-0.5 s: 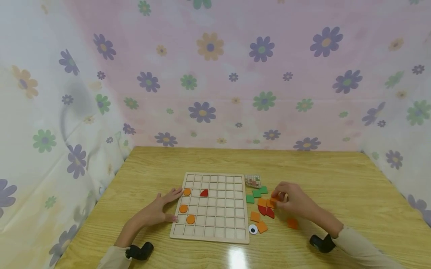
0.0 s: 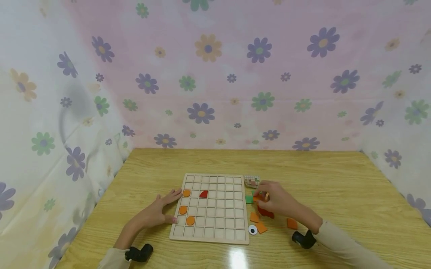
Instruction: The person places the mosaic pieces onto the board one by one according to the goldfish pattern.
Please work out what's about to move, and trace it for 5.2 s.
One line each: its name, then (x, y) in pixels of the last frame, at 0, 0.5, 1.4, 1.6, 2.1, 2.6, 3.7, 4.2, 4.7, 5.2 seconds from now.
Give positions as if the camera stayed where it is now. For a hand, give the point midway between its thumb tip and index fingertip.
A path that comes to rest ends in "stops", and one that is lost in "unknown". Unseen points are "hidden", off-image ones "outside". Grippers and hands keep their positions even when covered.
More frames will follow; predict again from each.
orange square tile: (258, 198) (240, 198) (210, 201) (207, 200) (204, 202) stops
right hand: (260, 201) (241, 201) (211, 204) (208, 204) (206, 206) (204, 207) (216, 209) (235, 212) (248, 220) (255, 233)

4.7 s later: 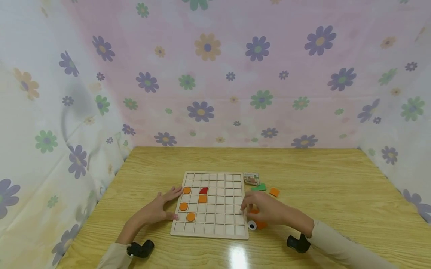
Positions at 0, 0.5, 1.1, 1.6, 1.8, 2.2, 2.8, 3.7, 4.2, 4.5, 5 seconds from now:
round white eye tile: (252, 225) (252, 225) (253, 229) (253, 231) (254, 232) (252, 230) (241, 219) (223, 213) (216, 211) (212, 210) (206, 207)
right hand: (247, 216) (255, 228) (257, 234) (256, 236) (256, 238) (254, 235) (243, 224) (224, 218) (218, 216) (214, 214) (208, 211)

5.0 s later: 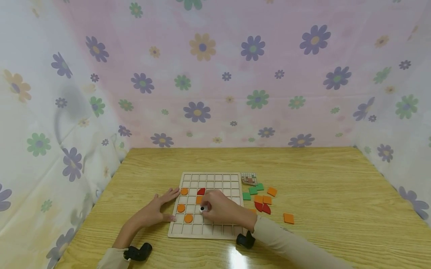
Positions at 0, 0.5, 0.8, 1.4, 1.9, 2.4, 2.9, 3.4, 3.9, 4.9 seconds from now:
red quarter-circle tile: (259, 207) (259, 207) (259, 207) (259, 207) (259, 207) (259, 207) (259, 207) (259, 206) (258, 206) (241, 205)
right hand: (205, 212) (202, 212) (202, 212) (220, 218) (241, 216) (258, 216) (266, 214) (262, 212) (261, 213) (244, 209)

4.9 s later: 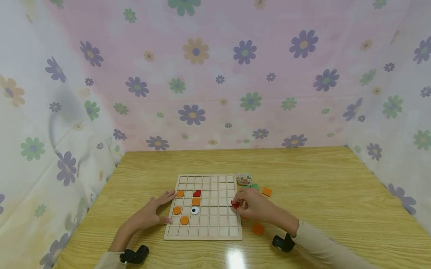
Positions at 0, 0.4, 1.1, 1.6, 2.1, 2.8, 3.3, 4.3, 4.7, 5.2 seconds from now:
red quarter-circle tile: (236, 205) (224, 208) (209, 213) (202, 216) (196, 219) stops
right hand: (239, 209) (227, 212) (211, 216) (204, 219) (199, 223) (197, 223) (204, 222) (239, 213) (252, 219) (261, 233)

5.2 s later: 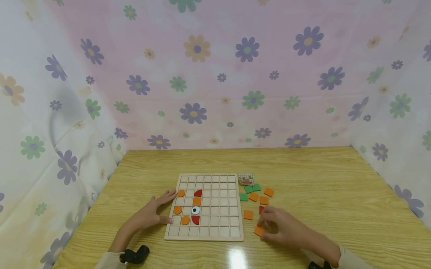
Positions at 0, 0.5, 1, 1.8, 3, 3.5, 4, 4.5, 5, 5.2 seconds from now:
orange square tile: (259, 231) (259, 230) (256, 228) (241, 221) (219, 220) (211, 221) (206, 221) stops
right hand: (262, 235) (263, 234) (261, 232) (246, 225) (223, 223) (215, 223) (210, 223) (208, 222) (209, 225) (213, 225)

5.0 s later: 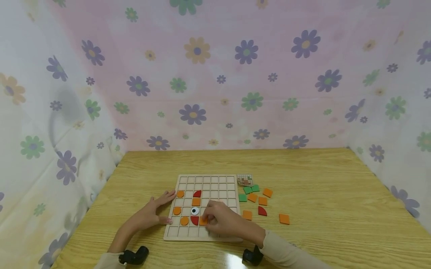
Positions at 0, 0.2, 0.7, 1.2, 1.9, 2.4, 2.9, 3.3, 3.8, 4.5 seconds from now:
orange square tile: (284, 219) (284, 219) (284, 219) (284, 219) (284, 219) (284, 219) (285, 218) (284, 219) (281, 218) (269, 213)
right hand: (208, 225) (212, 225) (231, 223) (250, 219) (271, 220) (282, 222) (289, 225) (289, 224) (286, 221) (273, 217)

